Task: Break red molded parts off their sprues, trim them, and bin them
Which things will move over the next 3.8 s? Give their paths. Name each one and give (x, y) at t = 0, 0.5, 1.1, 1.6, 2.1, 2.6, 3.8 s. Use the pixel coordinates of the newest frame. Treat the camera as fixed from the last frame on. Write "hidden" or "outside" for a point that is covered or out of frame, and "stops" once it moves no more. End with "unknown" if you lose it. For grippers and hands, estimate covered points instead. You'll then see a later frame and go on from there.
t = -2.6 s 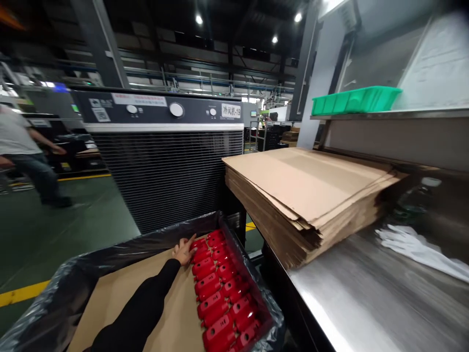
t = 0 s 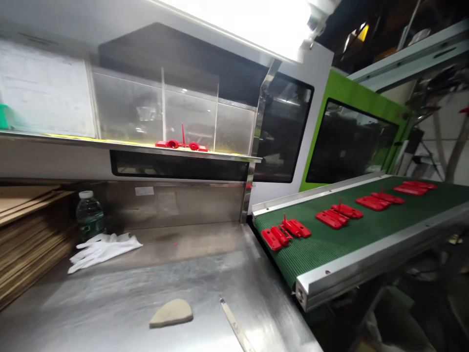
red molded part with sprue: (286, 233) (280, 238) outside outside outside outside outside

